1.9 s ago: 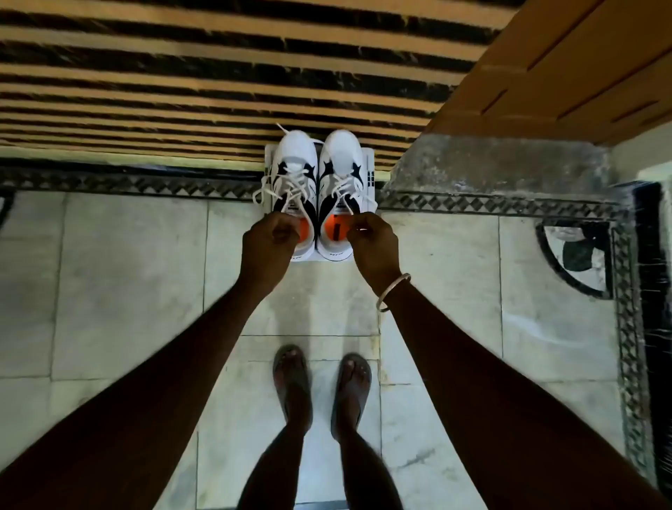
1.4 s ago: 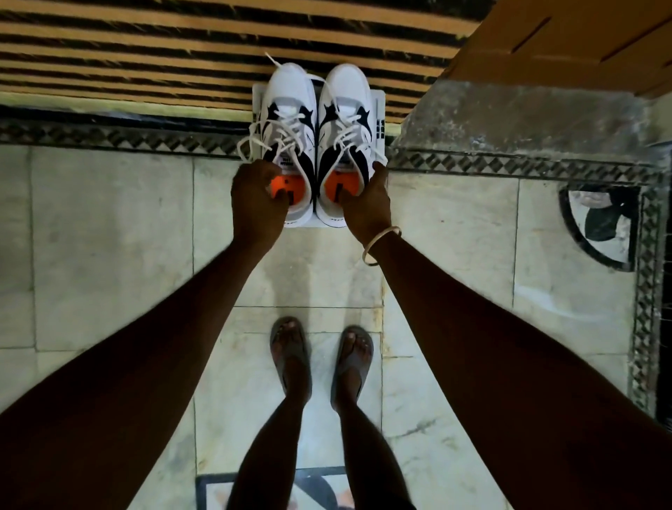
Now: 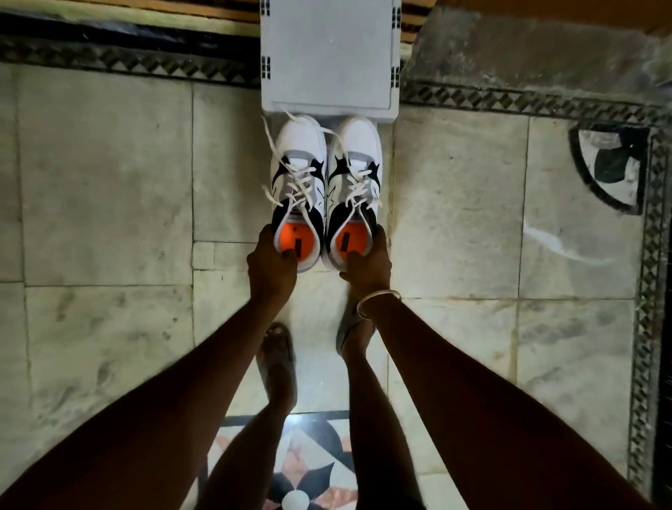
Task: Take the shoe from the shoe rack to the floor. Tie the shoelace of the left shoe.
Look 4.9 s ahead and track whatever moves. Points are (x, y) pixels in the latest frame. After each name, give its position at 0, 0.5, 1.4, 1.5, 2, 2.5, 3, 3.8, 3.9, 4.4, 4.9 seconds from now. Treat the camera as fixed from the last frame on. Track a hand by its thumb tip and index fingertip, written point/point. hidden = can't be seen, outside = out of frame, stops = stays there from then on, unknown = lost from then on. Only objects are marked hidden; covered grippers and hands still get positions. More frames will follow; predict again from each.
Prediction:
white and black sneaker with orange insole: (298, 195) (296, 240) (303, 236) (303, 236) (304, 245) (304, 252) (302, 255) (302, 260) stops
white and black sneaker with orange insole: (354, 195) (348, 238) (335, 234) (334, 237) (334, 247) (338, 251) (345, 257) stops
left hand: (291, 251)/(284, 230) (288, 292)/(276, 267) (306, 251)/(290, 237) (300, 245)/(285, 230) (311, 258)/(308, 235) (302, 280)/(305, 261) (298, 256)/(290, 244) (300, 248)/(292, 230) (299, 247)/(294, 230) (298, 255)/(301, 231) (297, 243)/(301, 238)
right hand: (348, 254)/(367, 222) (342, 294)/(361, 261) (326, 248)/(351, 236) (326, 251)/(356, 227) (318, 262)/(325, 239) (326, 280)/(329, 245) (312, 253)/(318, 248) (299, 234)/(298, 239) (299, 237)/(299, 241) (305, 245)/(302, 239) (307, 243)/(306, 233)

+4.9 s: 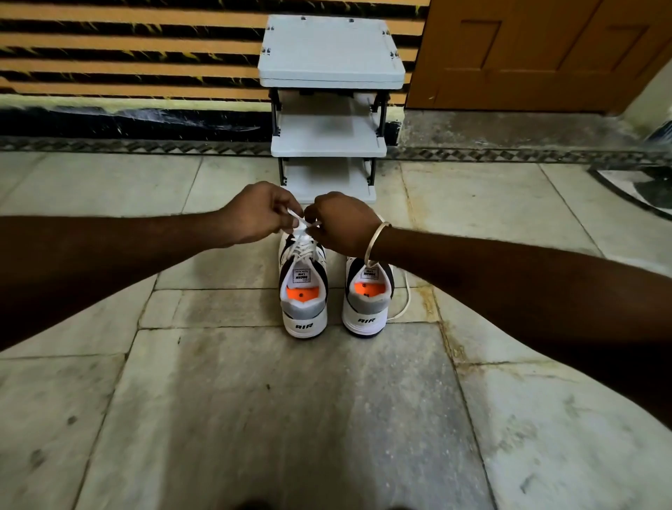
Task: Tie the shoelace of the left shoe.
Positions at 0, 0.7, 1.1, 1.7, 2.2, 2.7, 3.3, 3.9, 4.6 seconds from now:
left hand: (294, 224)/(299, 219) (281, 233)/(291, 235) (309, 264)/(294, 250) (261, 234)/(253, 246) (256, 275)/(252, 262) (275, 281)/(275, 280) (270, 271)/(262, 273) (262, 272)/(264, 268) (288, 230)/(295, 232)
right hand: (307, 224)/(307, 218) (302, 225)/(309, 238) (304, 227)/(316, 238) (323, 241)/(332, 250) (338, 267)/(344, 261) (333, 282)/(336, 288) (337, 274)/(345, 275) (330, 247)/(332, 253) (314, 236)/(312, 240)

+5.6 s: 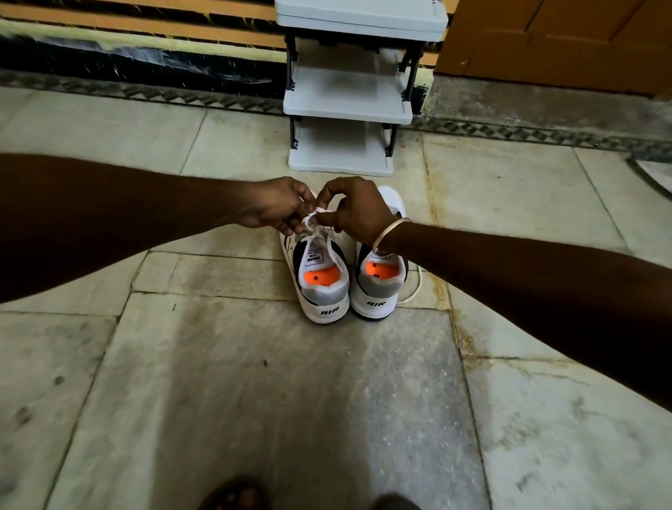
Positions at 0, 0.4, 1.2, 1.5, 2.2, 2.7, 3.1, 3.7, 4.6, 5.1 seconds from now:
left hand: (308, 214)/(314, 212) (312, 230)/(319, 208) (294, 198)/(298, 196) (292, 213)/(301, 194) (286, 228)/(282, 224) (279, 235)/(272, 230) (294, 247)/(290, 238) (262, 224)/(269, 230) (270, 226)/(274, 228) (286, 242)/(289, 249)
right hand: (311, 220)/(324, 213) (329, 224)/(336, 220) (326, 225)/(333, 219) (323, 224)/(329, 218) (323, 219)/(330, 220) (338, 234)/(338, 239) (331, 243)/(334, 240) (359, 232)/(352, 231) (362, 238)/(357, 237) (338, 241)/(345, 243)

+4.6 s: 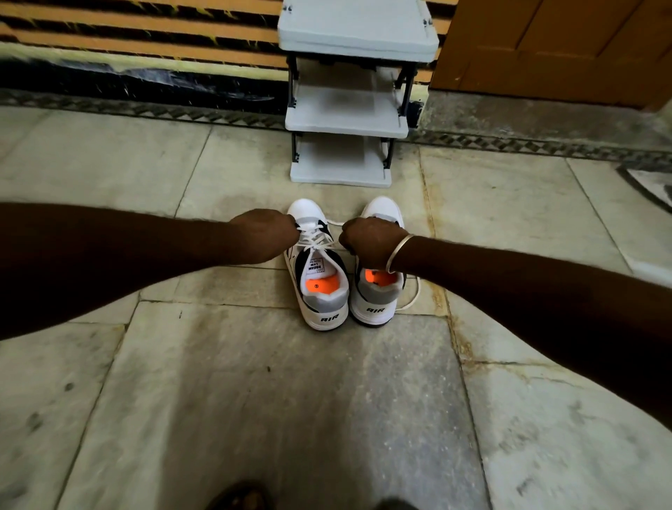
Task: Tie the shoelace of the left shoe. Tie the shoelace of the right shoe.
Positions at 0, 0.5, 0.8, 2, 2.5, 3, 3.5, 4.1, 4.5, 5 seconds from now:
white and black sneaker with orange insole: (316, 265) (316, 266) (316, 266) (311, 264) (286, 242) stops
white and black sneaker with orange insole: (378, 262) (378, 262) (378, 262) (378, 262) (378, 262) (378, 262) (377, 265) (357, 280) (366, 276) (366, 275)
left hand: (273, 237)/(277, 239) (289, 252)/(292, 259) (293, 250)/(288, 256) (304, 270)/(304, 252) (270, 248)/(273, 225) (340, 240)/(340, 215) (370, 274)/(369, 235) (360, 266)/(364, 259) (360, 242)/(369, 241) (379, 246)/(376, 251)
right hand: (361, 248)/(356, 247) (338, 250)/(345, 252) (332, 244)/(350, 258) (326, 268)/(335, 255) (298, 247)/(308, 235) (386, 222)/(395, 206) (394, 280)/(398, 245) (377, 269)/(383, 267) (381, 255)/(367, 225) (384, 252)/(370, 202)

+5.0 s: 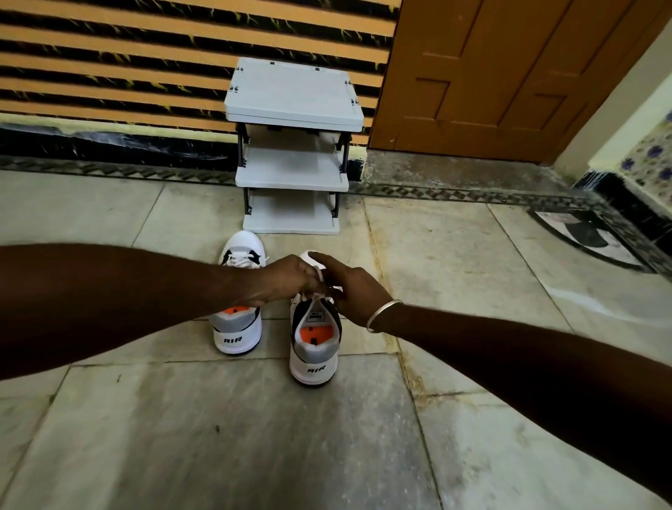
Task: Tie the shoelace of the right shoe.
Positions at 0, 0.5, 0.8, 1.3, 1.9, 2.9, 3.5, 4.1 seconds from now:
left hand: (324, 288)/(322, 294) (313, 268)/(312, 274) (308, 275)/(315, 270) (320, 303)/(304, 294) (299, 260)/(291, 270) (298, 309)/(305, 297) (287, 299)/(278, 305) (272, 311)/(263, 301)
right hand: (329, 294)/(313, 249) (314, 283)/(330, 292) (315, 274)/(319, 275) (315, 268)/(325, 280) (333, 264)/(339, 276) (331, 302)/(336, 296) (338, 308)/(336, 288) (358, 300)/(361, 307)

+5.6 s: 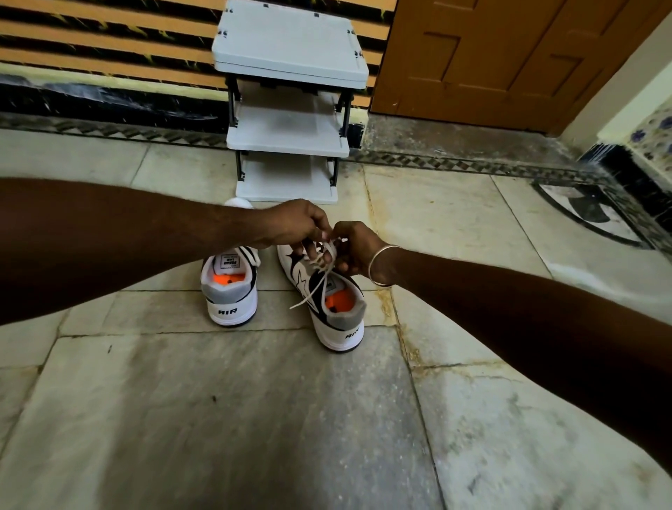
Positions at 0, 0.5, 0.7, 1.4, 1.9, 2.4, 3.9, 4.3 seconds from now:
white and black sneaker with orange insole: (327, 288) (326, 294) (325, 298) (318, 301) stops
left hand: (322, 237)/(326, 241) (322, 244)/(324, 247) (318, 248)/(323, 253) (314, 263)/(320, 241) (307, 270)/(308, 258) (310, 275)/(307, 262) (273, 279)/(278, 270) (265, 279)/(263, 274)
right hand: (333, 239)/(334, 248) (327, 260)/(340, 251) (324, 259)/(335, 252) (323, 262)/(330, 257) (324, 254)/(320, 252) (326, 256)/(322, 255) (339, 269)/(346, 274) (338, 276)/(349, 280)

